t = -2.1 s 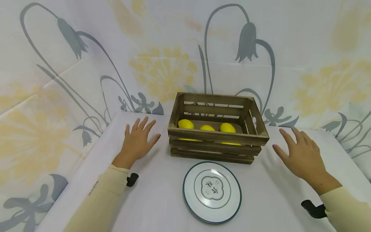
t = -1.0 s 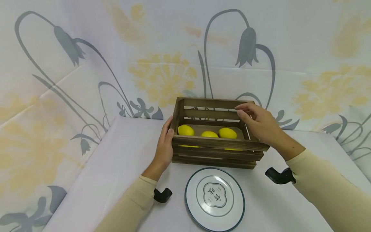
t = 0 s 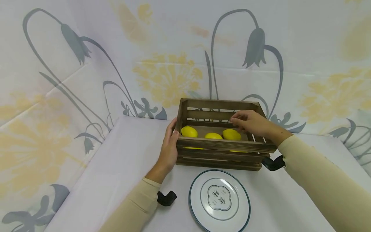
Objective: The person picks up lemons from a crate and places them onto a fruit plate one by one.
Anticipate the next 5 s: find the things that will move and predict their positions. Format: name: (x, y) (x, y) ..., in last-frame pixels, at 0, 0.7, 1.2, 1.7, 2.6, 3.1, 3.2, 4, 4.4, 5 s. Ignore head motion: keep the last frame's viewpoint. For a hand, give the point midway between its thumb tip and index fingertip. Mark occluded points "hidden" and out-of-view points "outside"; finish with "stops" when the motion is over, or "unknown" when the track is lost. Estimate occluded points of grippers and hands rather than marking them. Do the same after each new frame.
yellow lemon: (232, 135) (232, 135) (232, 135) (232, 135) (231, 135) (230, 134) (230, 134) (227, 131) (226, 129) (224, 127)
right hand: (231, 122) (228, 121) (229, 121) (229, 129) (230, 134) (228, 136) (227, 136) (225, 131) (224, 128) (223, 126)

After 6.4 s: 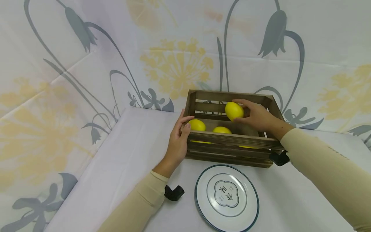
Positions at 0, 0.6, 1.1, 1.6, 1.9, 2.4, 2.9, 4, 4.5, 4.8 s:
yellow lemon: (235, 111) (240, 106) (251, 105) (252, 123) (247, 136) (240, 149) (237, 159) (228, 174) (227, 177) (226, 179)
right hand: (234, 111) (240, 106) (250, 106) (253, 124) (248, 137) (242, 150) (238, 159) (227, 172) (225, 176) (225, 177)

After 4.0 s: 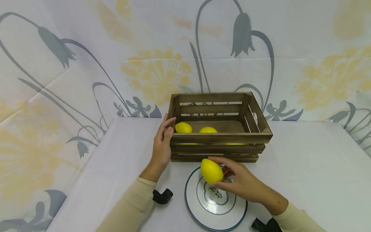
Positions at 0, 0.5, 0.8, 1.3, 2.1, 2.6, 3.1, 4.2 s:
right hand: (212, 171) (210, 175) (211, 176) (211, 176) (210, 176) (211, 176) (215, 169) (229, 127)

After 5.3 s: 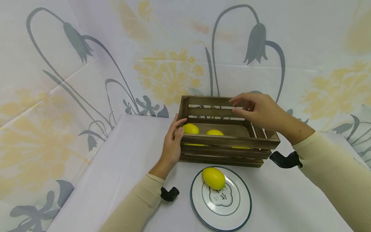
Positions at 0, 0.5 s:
right hand: (232, 108) (224, 100)

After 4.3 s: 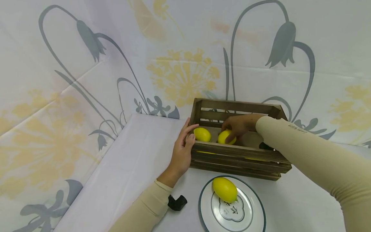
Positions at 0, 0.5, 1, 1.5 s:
yellow lemon: (227, 137) (227, 130) (229, 123) (233, 119)
right hand: (225, 139) (226, 130) (228, 123) (232, 119)

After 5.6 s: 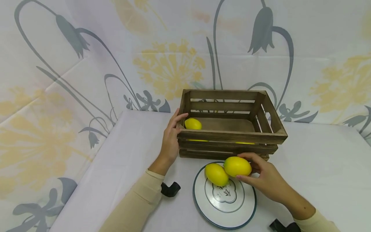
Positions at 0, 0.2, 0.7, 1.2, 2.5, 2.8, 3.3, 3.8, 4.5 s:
yellow lemon: (238, 167) (238, 167) (236, 169) (235, 171) (235, 174) stops
right hand: (237, 166) (237, 165) (235, 167) (234, 170) (231, 173) (234, 170) (241, 166) (245, 163) (248, 166)

